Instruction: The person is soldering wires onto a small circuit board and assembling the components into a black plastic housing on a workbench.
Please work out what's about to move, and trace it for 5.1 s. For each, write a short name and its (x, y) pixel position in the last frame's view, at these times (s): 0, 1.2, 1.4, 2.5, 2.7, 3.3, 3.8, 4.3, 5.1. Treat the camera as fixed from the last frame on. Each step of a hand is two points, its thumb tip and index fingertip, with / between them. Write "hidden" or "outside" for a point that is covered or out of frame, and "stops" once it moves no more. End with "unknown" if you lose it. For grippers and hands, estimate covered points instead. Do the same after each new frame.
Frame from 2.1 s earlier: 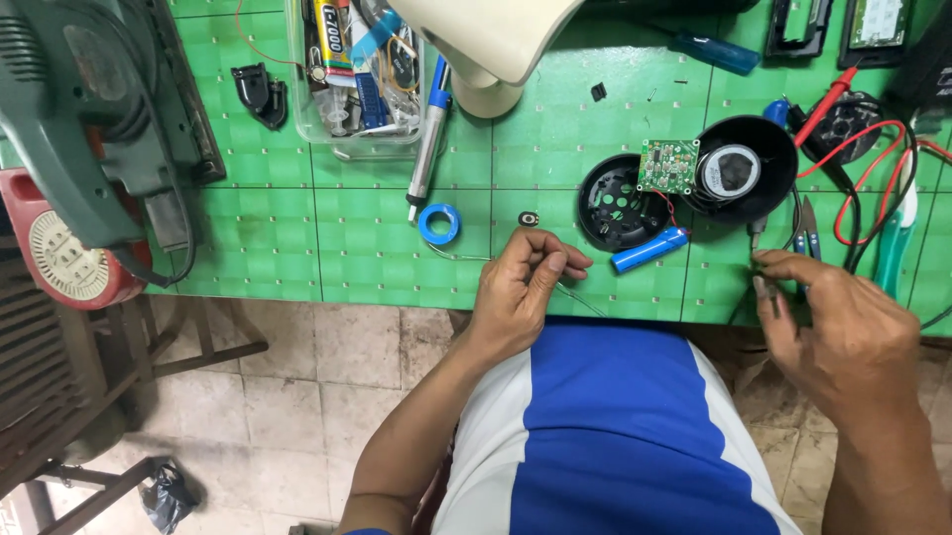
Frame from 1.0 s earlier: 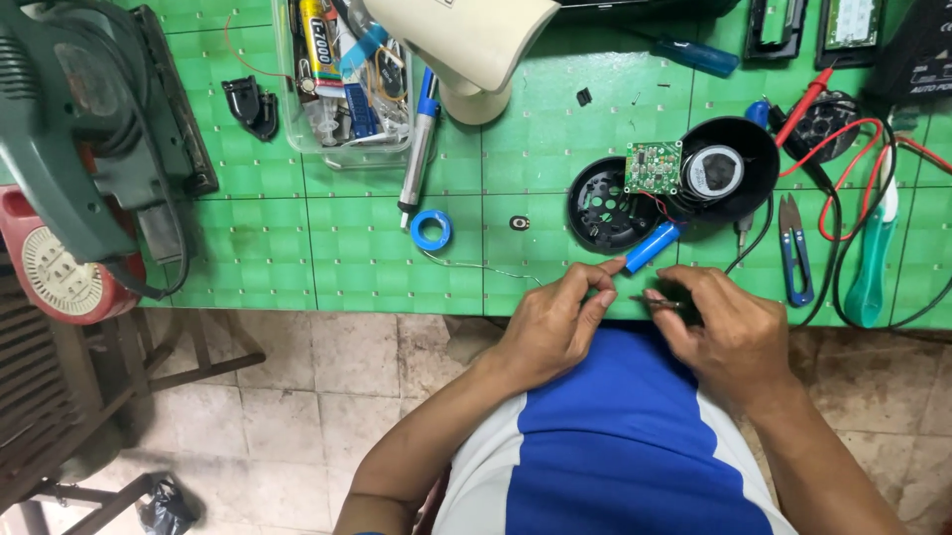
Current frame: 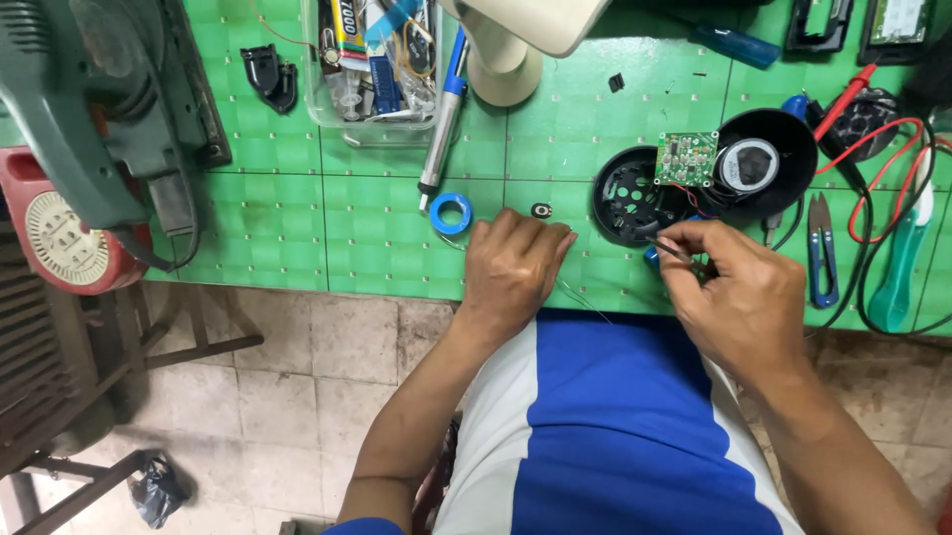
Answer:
metal tweezers: (681, 256) (657, 231) (664, 236) (661, 233) (659, 234) (656, 232) (664, 244) stops
left hand: (572, 229)/(558, 238) (573, 228)/(583, 200) (607, 254)/(631, 184) (625, 251)/(623, 221) (626, 251)/(624, 223) (630, 249)/(627, 225) (630, 248)/(627, 225) (630, 249)/(626, 223) (629, 251)/(623, 211)
right hand: (675, 246)/(666, 237) (652, 229)/(649, 221) (662, 238)/(654, 225) (660, 240)/(658, 221) (661, 239)/(660, 221) (659, 233)/(658, 228) (674, 246)/(647, 223) (670, 247)/(646, 225) (666, 247)/(645, 226)

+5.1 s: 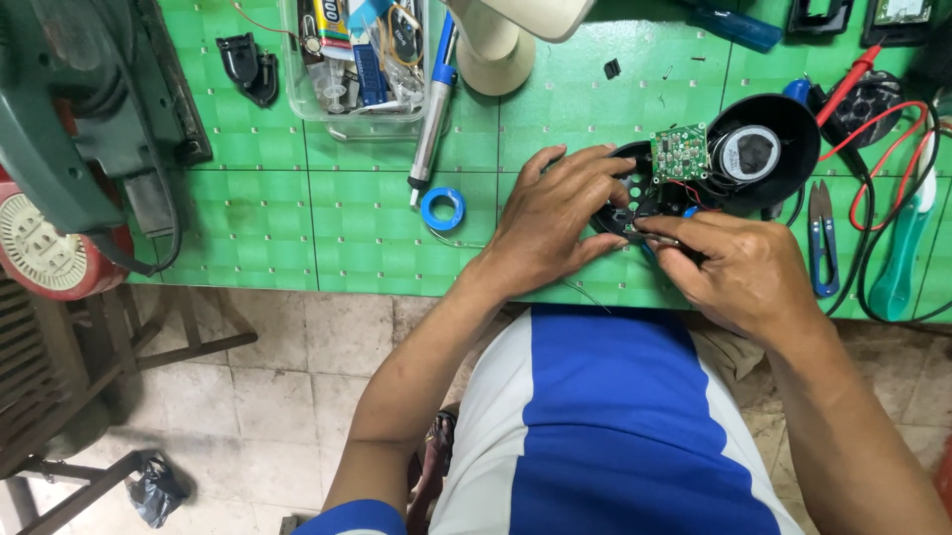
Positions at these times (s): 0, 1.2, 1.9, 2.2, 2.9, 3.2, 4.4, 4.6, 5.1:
metal tweezers: (663, 239) (663, 240) (666, 238) (667, 239) (659, 243) (659, 243) (573, 197) stops
left hand: (626, 247)/(620, 205) (619, 243)/(588, 233) (632, 266)/(632, 237) (623, 266)/(634, 237) (625, 251)/(625, 245) (625, 242)/(623, 248) (622, 249)/(623, 240) stops
right hand: (665, 242)/(643, 221) (656, 241)/(645, 220) (662, 241)/(646, 220) (664, 244)/(646, 219) (663, 249)/(642, 224) (668, 251)/(639, 225) (628, 177)/(624, 188) (623, 174)/(621, 189) (612, 175)/(625, 192)

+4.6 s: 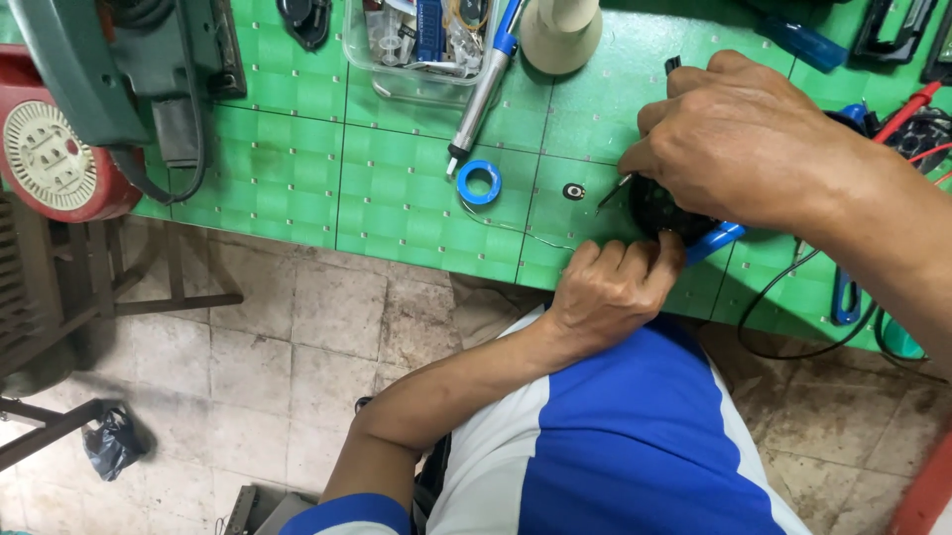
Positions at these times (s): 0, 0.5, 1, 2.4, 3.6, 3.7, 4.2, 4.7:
metal tweezers: (620, 184) (621, 186) (621, 188) (680, 131) (615, 165) (615, 156) (630, 207) (626, 204)
small black oval component: (574, 192) (574, 192) (574, 192) (574, 192) (578, 187) (575, 183) (586, 187) (601, 186)
left hand: (663, 244)/(667, 235) (659, 243)/(668, 235) (660, 243)/(666, 236) (638, 248)/(653, 248) (573, 189)/(571, 180) (573, 185)/(565, 186) (591, 200)/(588, 179) (605, 202)/(594, 177)
right hand: (677, 170)/(671, 185) (665, 170)/(674, 189) (663, 176)/(669, 188) (718, 121)/(693, 118) (646, 146)/(635, 151) (651, 142)/(644, 144) (653, 223)/(650, 215) (647, 223)/(651, 215)

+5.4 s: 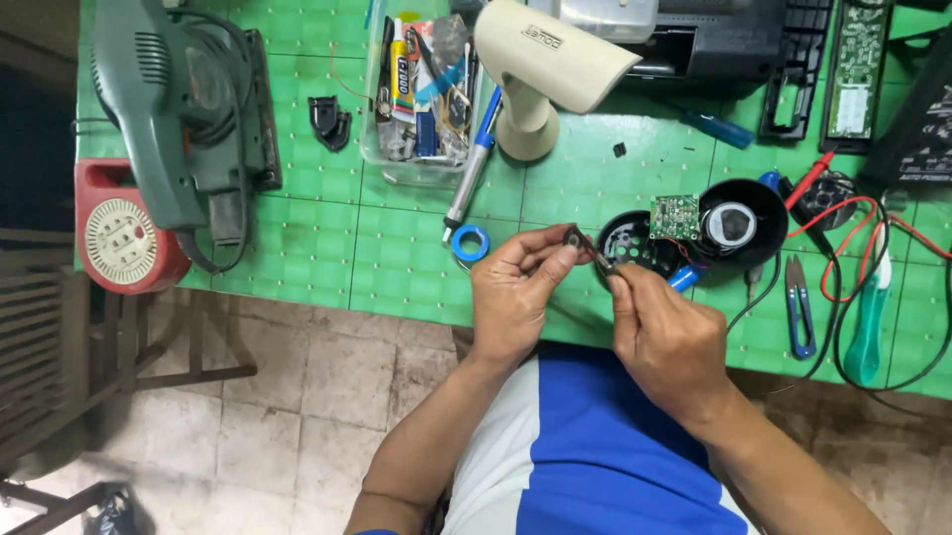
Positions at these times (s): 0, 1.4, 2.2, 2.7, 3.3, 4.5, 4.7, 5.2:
metal tweezers: (601, 260) (608, 265) (606, 267) (609, 259) (604, 300) (597, 301) (608, 302) (682, 325)
small black oval component: (573, 238) (585, 239) (576, 236) (593, 237) hidden (533, 224) stops
left hand: (578, 247)/(570, 223) (588, 252)/(579, 230) (584, 247)/(577, 223) (596, 253)/(586, 230) (534, 221)/(534, 222) (527, 233)/(526, 208) (539, 242)/(541, 230) (573, 268)/(569, 264)
right hand: (612, 273)/(609, 268) (620, 278)/(609, 283) (621, 280)/(631, 283) (615, 272)/(621, 274) (618, 316)/(616, 312) (608, 311)/(606, 306) (620, 315)/(617, 306) (688, 337)/(689, 328)

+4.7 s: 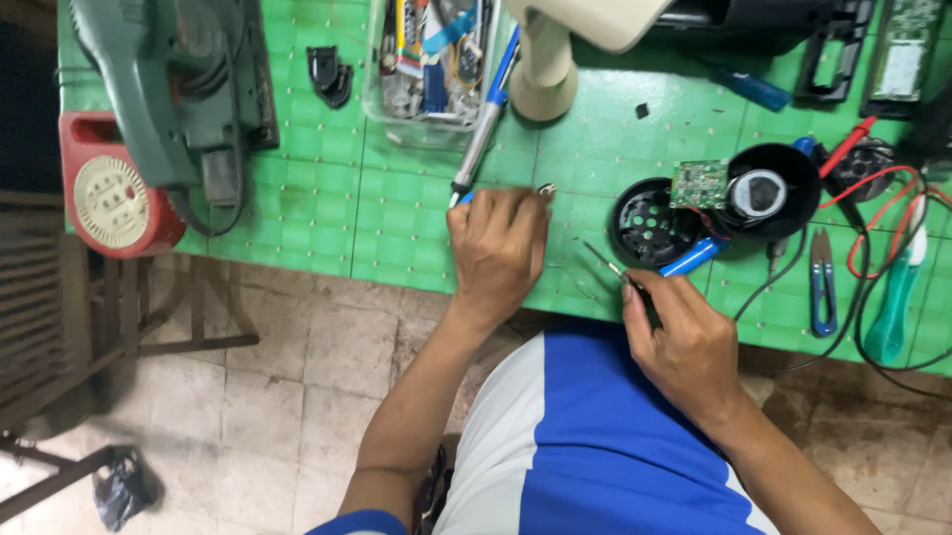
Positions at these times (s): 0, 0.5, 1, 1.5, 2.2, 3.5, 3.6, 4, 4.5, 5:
metal tweezers: (620, 273) (698, 298) (838, 292) (832, 264) hidden (820, 256) stops
blue-handled soldering iron: (803, 147) (803, 147) (803, 147) (803, 147) (804, 219) (865, 318) (857, 311) (800, 315) (729, 317) (699, 303)
left hand: (548, 208)/(551, 196) (583, 238)/(580, 234) (581, 230)/(582, 230) (583, 229)/(582, 229) (580, 228)/(581, 228) (572, 236)/(562, 228) (570, 233)/(563, 230) (559, 211)/(559, 238) (582, 248)/(588, 256) (587, 251)/(594, 261)
right hand: (631, 287)/(628, 279) (702, 311)/(703, 302) (821, 296)/(838, 279) (811, 248)/(825, 236) (808, 231)/(800, 261) (807, 342)/(806, 328) (780, 321)/(791, 306) (816, 315)/(763, 286) (725, 328)/(723, 308) (694, 308)/(690, 292)

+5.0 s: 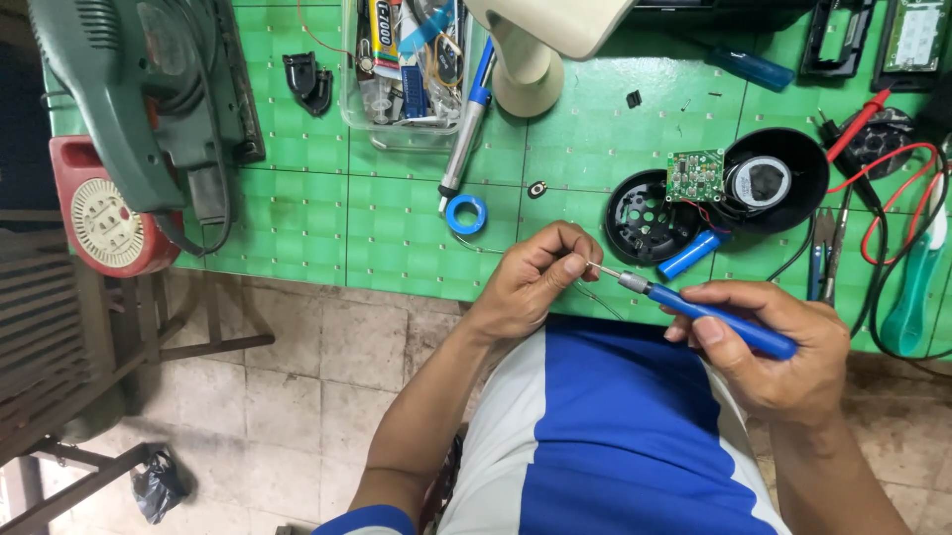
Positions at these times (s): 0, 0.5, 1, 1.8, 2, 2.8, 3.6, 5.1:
blue-handled soldering iron: (699, 312) (702, 313) (700, 314) (679, 312) (679, 309) (744, 265) (732, 261) (688, 249)
left hand: (580, 258)/(589, 266) (579, 256)/(589, 265) (581, 254)/(590, 263) (596, 249)/(594, 256) (595, 246)/(598, 254) (641, 259)/(629, 242) (647, 242)/(645, 233) (649, 256)/(648, 238)
right hand: (696, 314)/(693, 296) (701, 315)/(698, 297) (698, 315)/(693, 300) (692, 321)/(686, 295) (692, 320)/(685, 296) (754, 286)/(748, 259) (694, 261)/(701, 258) (660, 245)/(661, 243)

